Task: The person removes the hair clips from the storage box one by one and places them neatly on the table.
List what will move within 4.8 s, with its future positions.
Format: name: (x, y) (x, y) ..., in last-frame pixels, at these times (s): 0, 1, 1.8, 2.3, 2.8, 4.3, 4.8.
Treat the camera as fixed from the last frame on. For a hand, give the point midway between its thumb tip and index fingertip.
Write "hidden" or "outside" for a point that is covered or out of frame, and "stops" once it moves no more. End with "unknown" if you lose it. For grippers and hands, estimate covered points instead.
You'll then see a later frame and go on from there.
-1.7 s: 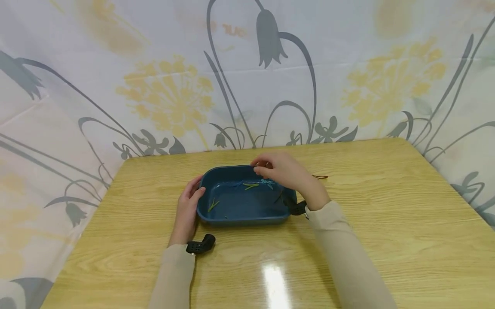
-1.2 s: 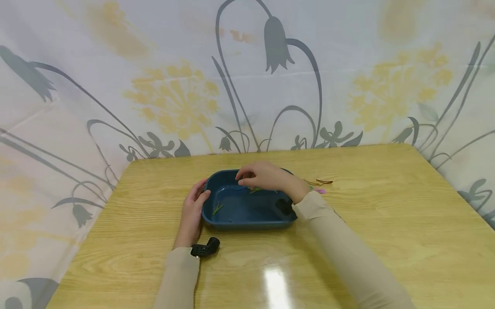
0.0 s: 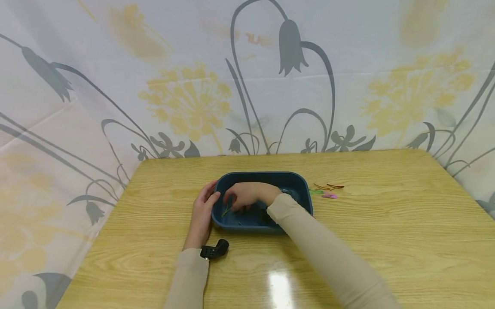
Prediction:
yellow hair clip: (227, 211) (234, 203) (244, 200) (248, 195) (255, 197) (298, 184) (311, 179)
right hand: (231, 206) (243, 204) (250, 199) (252, 194) (261, 198) (303, 182) (315, 179)

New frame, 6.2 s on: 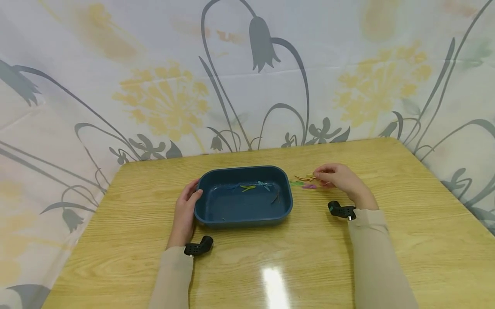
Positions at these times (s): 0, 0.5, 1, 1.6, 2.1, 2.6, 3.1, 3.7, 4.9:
right hand: (315, 174) (320, 177) (320, 179) (319, 180) (321, 182) (320, 182) (320, 181) (319, 184) (322, 174)

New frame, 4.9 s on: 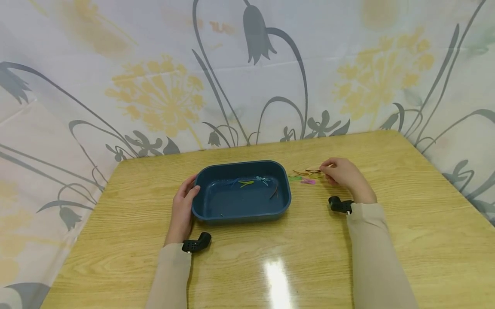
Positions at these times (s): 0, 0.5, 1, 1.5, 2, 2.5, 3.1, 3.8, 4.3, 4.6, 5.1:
right hand: (321, 169) (316, 165) (296, 167) (283, 170) (278, 172) (277, 179) (274, 189) (274, 196) (277, 198) stops

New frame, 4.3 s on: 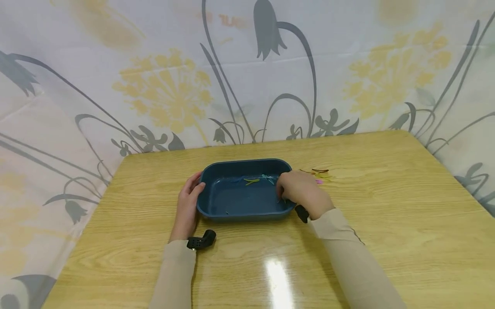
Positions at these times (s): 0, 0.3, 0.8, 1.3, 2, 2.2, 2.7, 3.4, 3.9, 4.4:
orange hair clip: hidden hidden hidden hidden (278, 186) (280, 188) (283, 187) (291, 178) (289, 174) (290, 171)
right hand: (283, 197) (283, 196) (283, 197) (280, 198) (280, 186) (282, 187) (278, 181) (287, 171) (290, 167) (293, 168)

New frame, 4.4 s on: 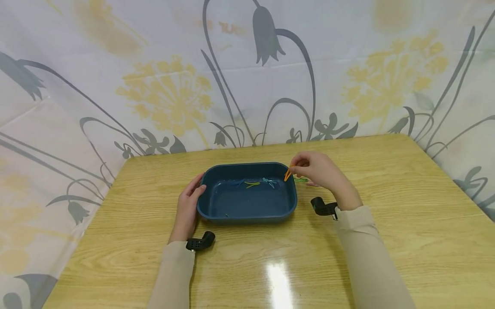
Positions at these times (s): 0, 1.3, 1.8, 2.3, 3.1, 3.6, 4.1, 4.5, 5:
orange hair clip: (288, 173) (298, 164) (304, 161) (311, 164) (329, 167) (332, 168) (330, 170) stops
right hand: (292, 170) (304, 163) (310, 160) (318, 160) (334, 164) (338, 167) (337, 168) (333, 170) (331, 173)

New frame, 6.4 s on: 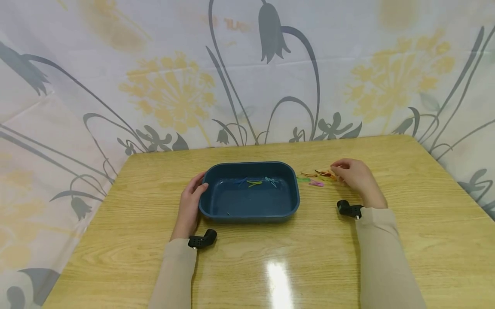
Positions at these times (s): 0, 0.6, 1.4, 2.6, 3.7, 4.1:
right hand: (332, 166) (326, 163) (317, 163) (292, 158) (267, 158) (267, 168)

